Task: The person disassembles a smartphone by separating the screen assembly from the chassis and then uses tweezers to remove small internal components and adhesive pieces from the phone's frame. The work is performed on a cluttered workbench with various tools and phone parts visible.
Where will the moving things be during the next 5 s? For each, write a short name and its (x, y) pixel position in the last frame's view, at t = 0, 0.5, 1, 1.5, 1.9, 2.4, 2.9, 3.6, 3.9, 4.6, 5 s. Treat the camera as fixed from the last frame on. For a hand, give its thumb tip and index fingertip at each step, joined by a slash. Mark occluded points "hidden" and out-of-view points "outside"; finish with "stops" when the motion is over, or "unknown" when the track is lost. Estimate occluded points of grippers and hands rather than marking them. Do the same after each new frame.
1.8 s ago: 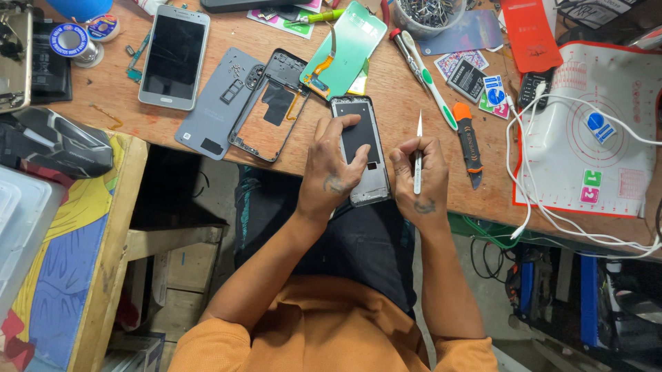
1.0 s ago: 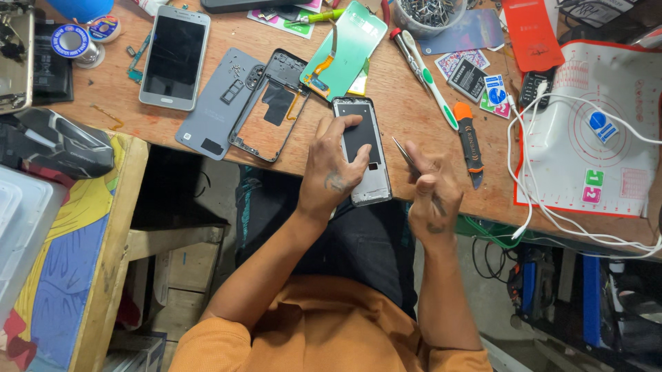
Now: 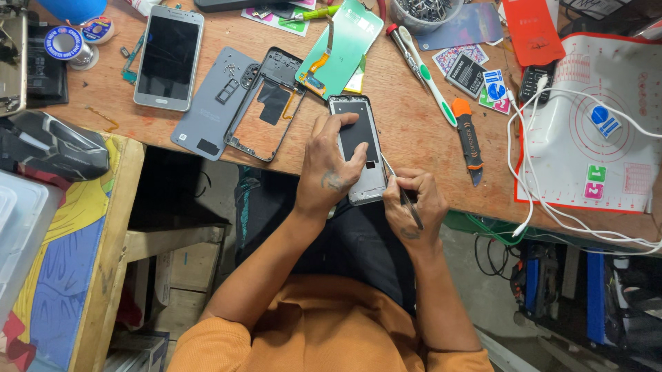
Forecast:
left hand: (363, 145)/(352, 116) (364, 145)/(352, 116) (363, 145)/(352, 116) (363, 146)/(352, 115) (363, 145)/(352, 115) (363, 144)/(352, 115) (374, 152)/(349, 112) (375, 164)/(369, 136) stops
right hand: (393, 177)/(403, 182) (393, 177)/(404, 183) (388, 168)/(399, 177) (392, 177)/(403, 186) (391, 176)/(402, 185) (389, 171)/(401, 182) (387, 183)/(399, 191) (388, 184)/(399, 196) (388, 175)/(398, 185) (391, 181)/(401, 192) (389, 172)/(397, 182)

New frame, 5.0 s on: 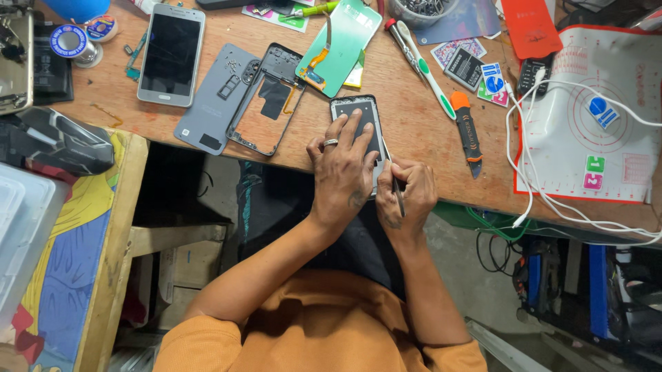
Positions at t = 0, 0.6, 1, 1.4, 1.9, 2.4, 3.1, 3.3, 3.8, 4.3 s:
silver phone chassis with black panel: (359, 148) (360, 147) (359, 148) (363, 147) (363, 147) (363, 147) (360, 156) (363, 156) (366, 161) (366, 161)
metal tweezers: (395, 180) (397, 189) (394, 183) (399, 182) (421, 181) (414, 187) (403, 191) (403, 184) (426, 178) (442, 176)
left hand: (374, 157)/(367, 127) (374, 156)/(367, 127) (374, 157)/(367, 127) (340, 182)/(334, 156) (361, 199)/(369, 166) (324, 195)/(338, 154) (382, 152)/(389, 133) (382, 153)/(391, 134) (388, 150)/(394, 132) (380, 145)/(393, 139)
right hand: (387, 164)/(396, 174) (389, 175)/(399, 184) (387, 168)/(396, 178) (392, 164)/(402, 176) (414, 162)/(426, 174) (408, 171)/(420, 182) (397, 173)/(407, 183) (397, 169)/(406, 179) (416, 162)/(422, 169) (429, 161)/(438, 164)

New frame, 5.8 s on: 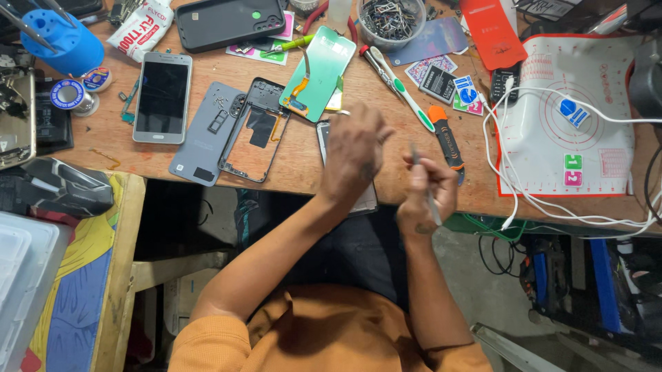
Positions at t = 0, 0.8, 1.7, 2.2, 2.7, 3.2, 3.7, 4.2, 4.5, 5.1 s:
metal tweezers: (426, 186) (385, 190) (378, 180) (374, 171) (375, 174) (377, 168) (397, 166) (392, 174) (385, 178) (380, 181)
left hand: (392, 129)/(382, 132) (356, 157)/(355, 139) (357, 158)/(356, 138) (357, 157)/(355, 139) (357, 157)/(356, 138) (356, 156)/(355, 138) (357, 150)/(355, 132) (361, 130)/(363, 133) (361, 126)/(360, 129) (353, 119)/(350, 119)
right hand: (418, 167)/(420, 161) (377, 172)/(375, 164) (370, 167)/(367, 155) (366, 157)/(364, 143) (369, 161)/(367, 147) (370, 155)/(367, 141) (387, 151)/(381, 141) (383, 157)/(380, 146) (378, 161)/(375, 150) (372, 164)/(370, 153)

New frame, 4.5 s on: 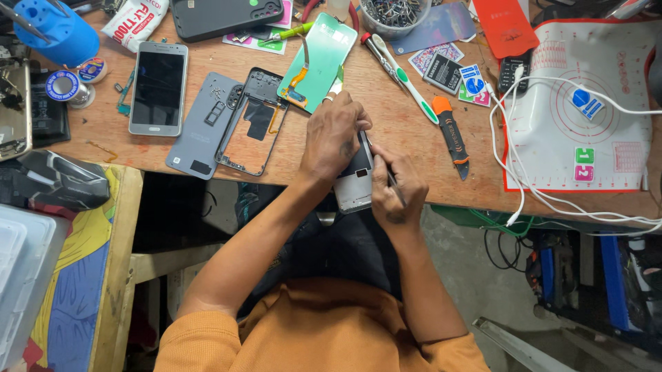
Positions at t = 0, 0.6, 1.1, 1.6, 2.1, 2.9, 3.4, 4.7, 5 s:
metal tweezers: (388, 174) (383, 177) (380, 178) (383, 177) (384, 176) (386, 177) (384, 161) (382, 152) (385, 153)
left hand: (365, 121)/(363, 123) (356, 113)/(353, 113) (352, 113)/(344, 114) (354, 119)/(357, 115) (356, 115)/(360, 117) (341, 132)/(332, 136) (359, 146)/(352, 124) (352, 141)/(342, 118) (343, 150)/(312, 109)
right hand: (381, 157)/(379, 145) (375, 159)/(374, 148) (374, 160)/(372, 149) (376, 158)/(374, 146) (375, 159)/(374, 146) (376, 157)/(376, 145) (372, 142)/(370, 130) (367, 136)/(370, 120) (370, 143)/(370, 131)

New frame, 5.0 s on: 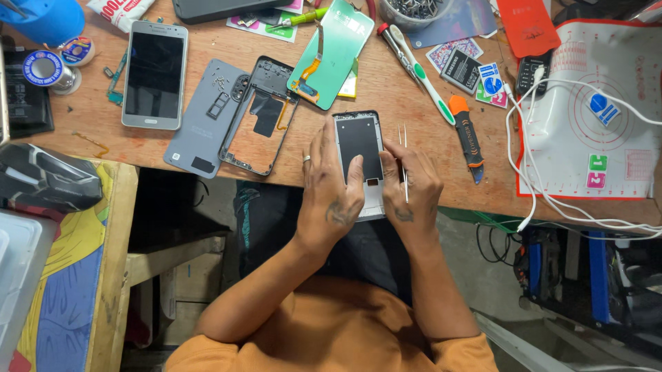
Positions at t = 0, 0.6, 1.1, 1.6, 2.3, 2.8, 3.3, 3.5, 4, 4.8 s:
metal tweezers: (403, 163) (401, 168) (398, 174) (394, 170) (394, 162) (397, 165) (400, 164) (402, 153) (416, 133) (391, 125)
left hand: (359, 158)/(327, 113) (366, 156)/(338, 100) (358, 158)/(327, 98) (356, 160)/(325, 102) (355, 158)/(326, 104) (355, 157)/(328, 101) (354, 162)/(328, 106) (355, 157)/(329, 102) (359, 161)/(335, 97) (358, 163)/(337, 97)
right hand: (387, 152)/(389, 140) (388, 154)/(394, 128) (389, 161)/(388, 148) (380, 155)/(387, 154) (378, 143)/(382, 147) (384, 147)/(382, 152) (388, 145)/(386, 153) (389, 135)/(384, 144) (389, 126)/(394, 122) (382, 120)/(383, 118)

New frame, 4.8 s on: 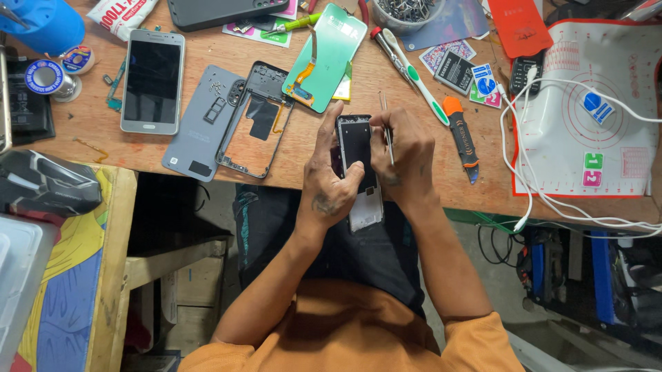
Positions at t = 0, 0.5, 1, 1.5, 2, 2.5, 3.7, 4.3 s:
metal tweezers: (387, 128) (390, 130) (401, 129) (417, 142) (404, 137) (411, 131) (406, 130) (387, 128)
left hand: (355, 167)/(333, 101) (351, 166)/(328, 102) (350, 166)/(327, 103) (351, 164)/(327, 101) (352, 165)/(331, 102) (353, 159)/(330, 95) (342, 155)/(319, 97) (344, 157)/(317, 95)
right hand: (378, 124)/(379, 122) (375, 126)/(380, 123) (378, 127)/(385, 122) (389, 140)/(400, 134) (376, 141)/(391, 128) (383, 120)/(394, 118) (383, 119)/(392, 117) (370, 119)/(384, 124)

